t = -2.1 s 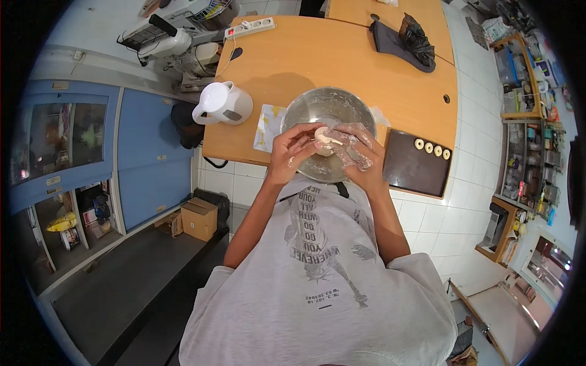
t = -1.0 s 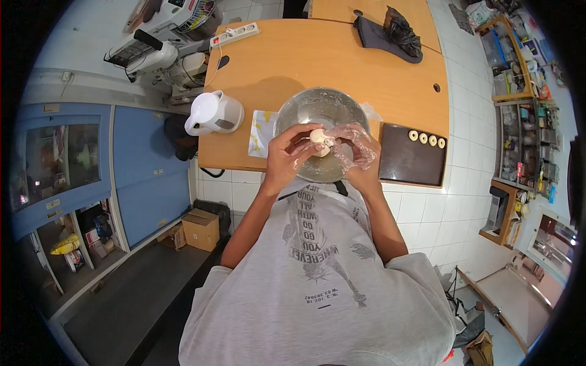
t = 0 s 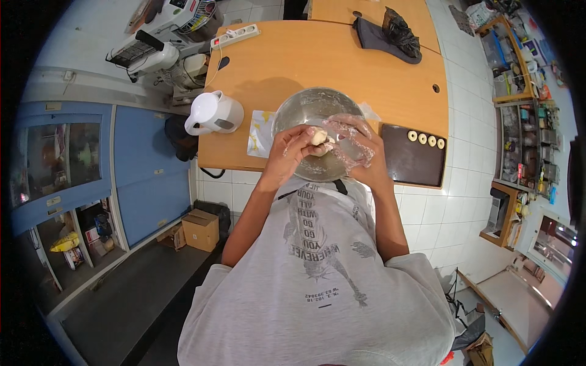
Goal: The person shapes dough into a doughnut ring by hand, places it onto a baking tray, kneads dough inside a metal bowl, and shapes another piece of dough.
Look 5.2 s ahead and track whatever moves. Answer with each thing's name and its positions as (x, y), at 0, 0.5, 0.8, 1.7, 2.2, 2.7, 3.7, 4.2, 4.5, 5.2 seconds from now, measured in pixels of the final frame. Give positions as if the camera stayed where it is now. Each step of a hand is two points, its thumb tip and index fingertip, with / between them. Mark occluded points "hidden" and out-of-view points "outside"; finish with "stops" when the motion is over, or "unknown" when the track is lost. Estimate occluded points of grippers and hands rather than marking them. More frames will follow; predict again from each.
left hand: (310, 132)/(320, 131) (313, 132)/(326, 136) (310, 134)/(317, 123) (316, 150)/(318, 131) (317, 154)/(319, 137) (316, 151)/(321, 136) (318, 149)/(322, 132) stops

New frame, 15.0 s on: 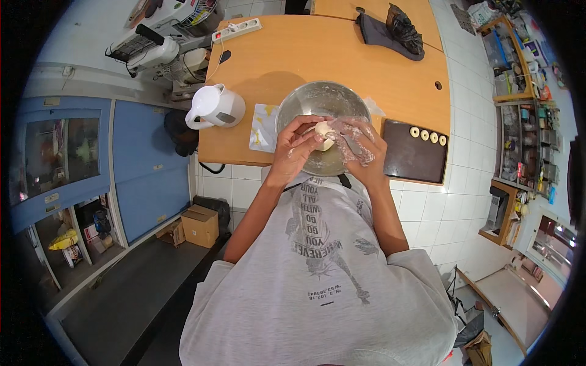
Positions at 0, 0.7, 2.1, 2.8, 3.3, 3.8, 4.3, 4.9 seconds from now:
left hand: (319, 137)/(320, 119) (316, 135)/(319, 122) (319, 132)/(324, 121) (320, 136)/(325, 121) (316, 131)/(330, 134) (317, 130)/(330, 134) (316, 131)/(329, 132) (318, 138)/(320, 122)

